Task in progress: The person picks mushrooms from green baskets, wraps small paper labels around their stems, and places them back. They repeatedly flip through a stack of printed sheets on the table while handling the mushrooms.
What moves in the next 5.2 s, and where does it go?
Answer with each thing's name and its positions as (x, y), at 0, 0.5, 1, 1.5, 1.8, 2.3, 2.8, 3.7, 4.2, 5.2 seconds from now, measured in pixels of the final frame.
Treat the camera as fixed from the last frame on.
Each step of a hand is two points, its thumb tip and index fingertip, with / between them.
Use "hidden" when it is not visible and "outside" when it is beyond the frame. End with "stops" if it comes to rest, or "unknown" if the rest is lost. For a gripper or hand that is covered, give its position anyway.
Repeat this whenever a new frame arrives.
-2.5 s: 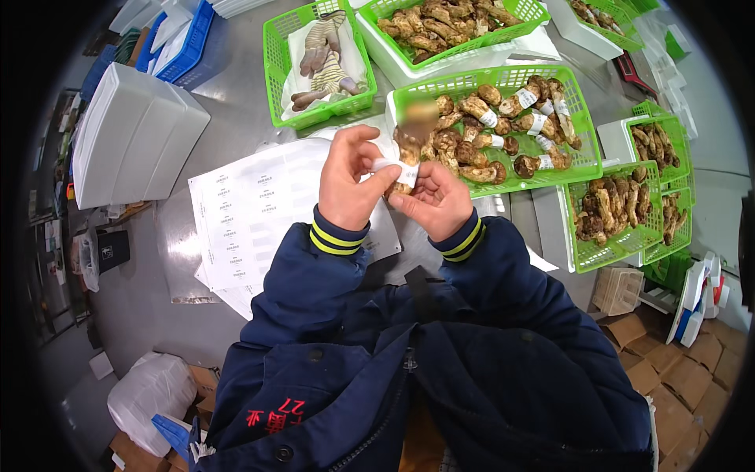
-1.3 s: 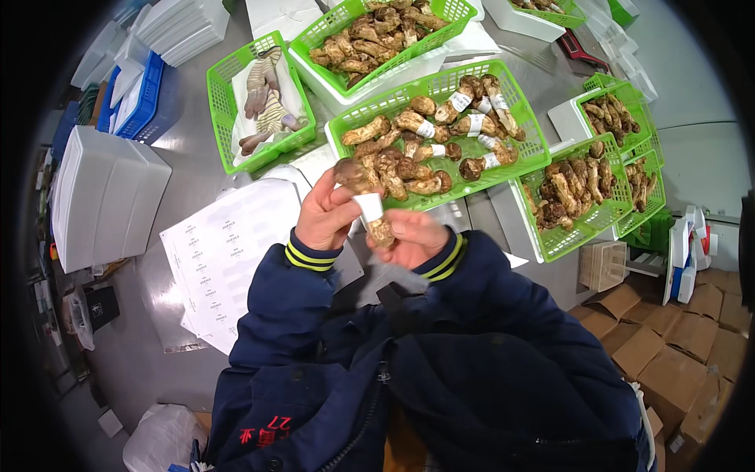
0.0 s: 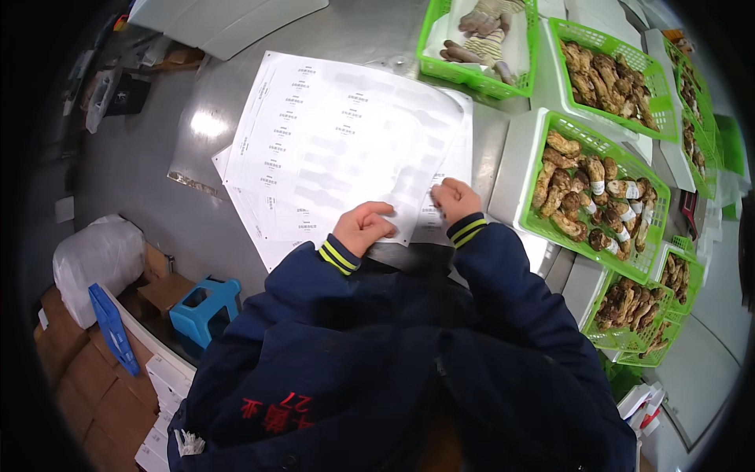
brown-capped matsutake mushroom: hidden hidden hidden hidden hidden hidden hidden hidden (584, 200) (602, 212)
white paper label strip: (356, 98) (356, 98) (356, 98) (356, 98) (356, 98) (356, 98) (340, 118) (324, 129) (501, 128) (670, 261)
printed white label sheet: (336, 147) (331, 146) (332, 145) (332, 146) (322, 144) (320, 148) (318, 150) (336, 143) stops
left hand: (388, 228)/(392, 213) (347, 174)/(343, 158) (361, 181)/(364, 167) (366, 175)/(365, 159) (388, 139)/(381, 120) (381, 142)/(377, 126) (372, 142)/(369, 136) (311, 138)/(314, 133) (472, 167)/(479, 167) (585, 208)/(595, 170)
right hand: (433, 189)/(441, 184) (436, 177)/(437, 173) (433, 124)/(454, 93) (418, 130)/(419, 115) (421, 132)/(406, 119) (409, 132)/(391, 121) (403, 132)/(389, 122) (359, 140)/(355, 119) (489, 186)/(505, 173) (644, 275)/(646, 274)

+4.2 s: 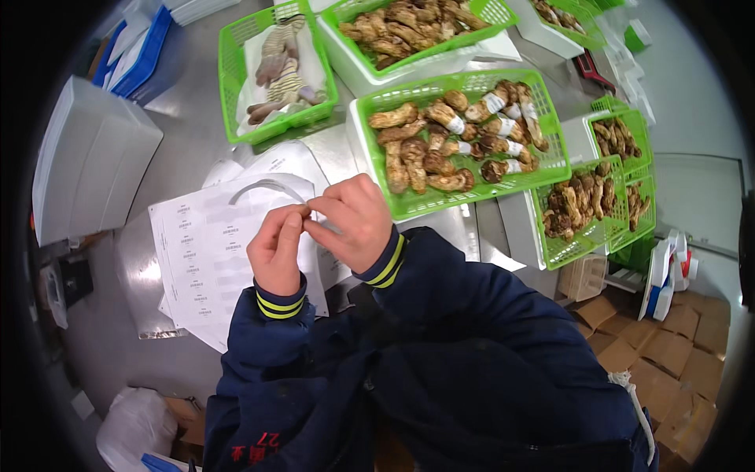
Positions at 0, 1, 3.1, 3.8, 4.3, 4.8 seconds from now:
brown-capped matsutake mushroom: (414, 164) (445, 157) (363, 180) (356, 187) (357, 185) (352, 160)
white paper label strip: (269, 185) (557, 144) (372, 195) (366, 206) (365, 203) (356, 175)
left hand: (295, 217)/(305, 211) (431, 166)/(421, 122) (342, 178)/(367, 155) (344, 187)/(369, 167) (339, 189)/(366, 170) (335, 163)/(350, 151)
right hand: (315, 224)/(316, 206) (551, 175)/(553, 173) (393, 186)/(401, 188) (384, 192)/(394, 179) (384, 189)/(404, 175) (359, 197)/(381, 171)

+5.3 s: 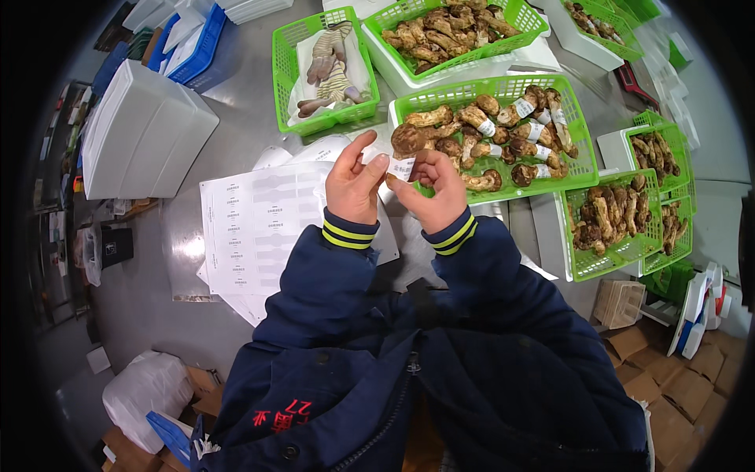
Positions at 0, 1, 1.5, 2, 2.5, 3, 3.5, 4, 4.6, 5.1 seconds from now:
brown-capped matsutake mushroom: (403, 155) (391, 185) (519, 138) (549, 152) (535, 174) stops
white paper label strip: (400, 169) (395, 189) (520, 143) (547, 153) (543, 173) stops
white paper label strip: hidden hidden hidden hidden (281, 206) (281, 206) (281, 206) (281, 206) (280, 205) (252, 227)
printed white label sheet: (271, 227) (271, 227) (271, 227) (271, 227) (265, 236) (259, 237) (247, 239) (252, 235) (252, 236) (277, 220)
left hand: (381, 158)/(372, 135) (394, 188)/(408, 170) (424, 173)/(424, 152) (400, 238)/(405, 225) (312, 260)/(310, 251) (301, 250)/(292, 236) (287, 229)/(276, 216) (288, 219)/(282, 210) (278, 215)/(277, 213) (222, 237)/(226, 232)
right hand: (394, 184)/(410, 159) (423, 195)/(399, 196) (524, 163)/(531, 153) (533, 159)/(541, 143) (357, 209)/(372, 198) (327, 203)/(330, 198) (308, 203)/(311, 193) (317, 199)/(311, 201) (315, 197)/(310, 202) (329, 191)/(331, 190)

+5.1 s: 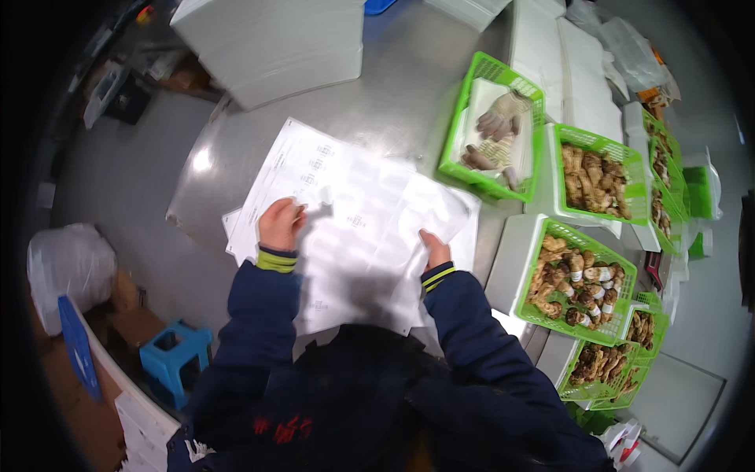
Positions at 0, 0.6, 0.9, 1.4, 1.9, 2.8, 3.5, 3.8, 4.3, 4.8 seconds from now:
white paper label strip: (316, 211) (410, 212) (414, 213) (421, 223) (417, 227) (502, 249) (542, 274) (558, 271) (557, 275) (543, 257)
printed white label sheet: (354, 224) (339, 211) stops
left hand: (294, 207)/(298, 203) (405, 244)/(407, 238) (449, 262)/(452, 255) (454, 275)/(461, 263) (441, 280)/(459, 265) (505, 315)/(522, 310) (531, 349)/(547, 345) (537, 346)/(556, 344) (545, 333)/(557, 329) (551, 325)/(564, 318)
right hand: (422, 232)/(418, 229) (431, 260)/(433, 246) (458, 264)/(453, 255) (459, 258)/(450, 254) (458, 252)/(449, 255) (551, 287)/(544, 287) (585, 313)/(577, 312) (592, 309)/(585, 307) (587, 295)/(582, 295) (583, 288)/(578, 287)

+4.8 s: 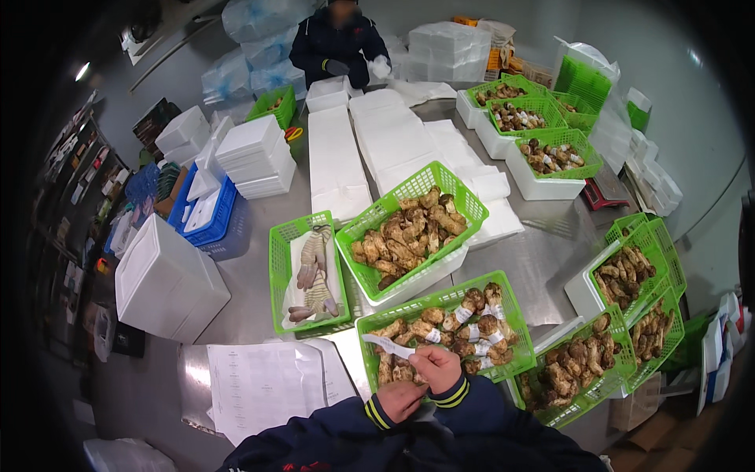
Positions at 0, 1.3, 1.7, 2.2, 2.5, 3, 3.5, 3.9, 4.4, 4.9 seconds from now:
brown-capped matsutake mushroom: (437, 374) (437, 374) (438, 370) (420, 355) (389, 359) (369, 369) (374, 369) (367, 367) (375, 376) (383, 380)
white paper label strip: (389, 346) (509, 344) (529, 362) (492, 352) (413, 358) (378, 372) (379, 372) (376, 371) (380, 381) (382, 389)
left hand: (420, 399)/(428, 388) (421, 373)/(423, 363) (424, 370)/(422, 369) (425, 368)/(428, 353) (395, 373)/(395, 352) (359, 377)/(379, 367) (354, 368)/(384, 364) (350, 366)/(373, 363) (360, 369)/(382, 372) (371, 372)/(387, 363)
right hand: (415, 357)/(413, 357) (536, 366)/(530, 368) (538, 375)/(532, 373) (513, 375)/(509, 374) (460, 378)/(460, 378) (409, 389)/(411, 390) (413, 385)/(414, 387) (415, 377)/(416, 379) (402, 378)/(403, 375) (399, 380)/(398, 377)

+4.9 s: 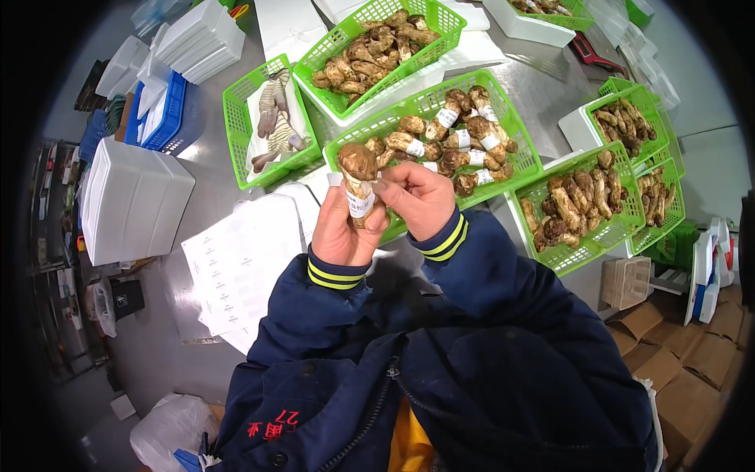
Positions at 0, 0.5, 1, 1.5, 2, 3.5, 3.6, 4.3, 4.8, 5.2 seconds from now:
brown-capped matsutake mushroom: (359, 184) (372, 188) (359, 173) (375, 167) (383, 172) (383, 212) (383, 212) (504, 133) hidden hidden
white paper label strip: (360, 203) (369, 209) (358, 189) (367, 177) (385, 177) (381, 224) (382, 225) hidden hidden hidden
left hand: (343, 183)/(363, 167) (350, 184)/(368, 168) (338, 173)/(349, 166) (349, 169)/(338, 152) (365, 176)/(357, 150) (369, 225)/(389, 188) (371, 229)/(392, 188) (362, 201)/(370, 192) (362, 253)/(369, 247) (364, 276)/(368, 264)
right hand: (381, 186)/(379, 184) (378, 187)/(389, 172) (383, 194)/(385, 184) (365, 196)/(370, 182) (394, 191)/(380, 185) (400, 228)/(374, 247) (403, 231)/(375, 249) (496, 129)/(513, 125) (414, 195)/(413, 192) (349, 310)/(350, 302)

